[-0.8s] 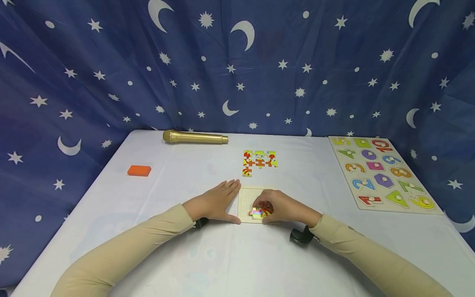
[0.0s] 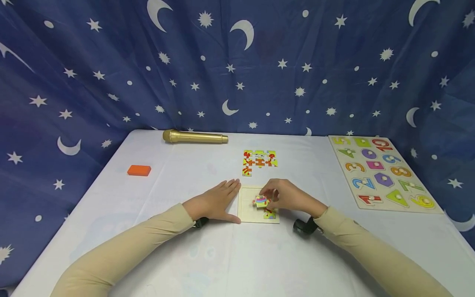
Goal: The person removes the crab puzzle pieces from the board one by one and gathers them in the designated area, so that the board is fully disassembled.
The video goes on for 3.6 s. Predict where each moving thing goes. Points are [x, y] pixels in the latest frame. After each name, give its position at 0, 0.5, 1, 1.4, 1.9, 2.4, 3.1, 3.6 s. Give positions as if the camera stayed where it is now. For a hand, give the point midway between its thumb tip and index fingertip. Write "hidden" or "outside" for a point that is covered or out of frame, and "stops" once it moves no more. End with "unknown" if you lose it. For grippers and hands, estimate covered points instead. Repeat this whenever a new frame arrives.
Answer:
colorful crab puzzle edge piece: [260, 202] [259, 173] stops
colorful crab puzzle corner piece: [270, 214] [270, 214] [270, 214] [270, 214] [270, 213] [269, 212] [274, 194] [273, 171]
right hand: [262, 203] [261, 175] [261, 172] [267, 194] [269, 216] [266, 216] [272, 194] [274, 171]

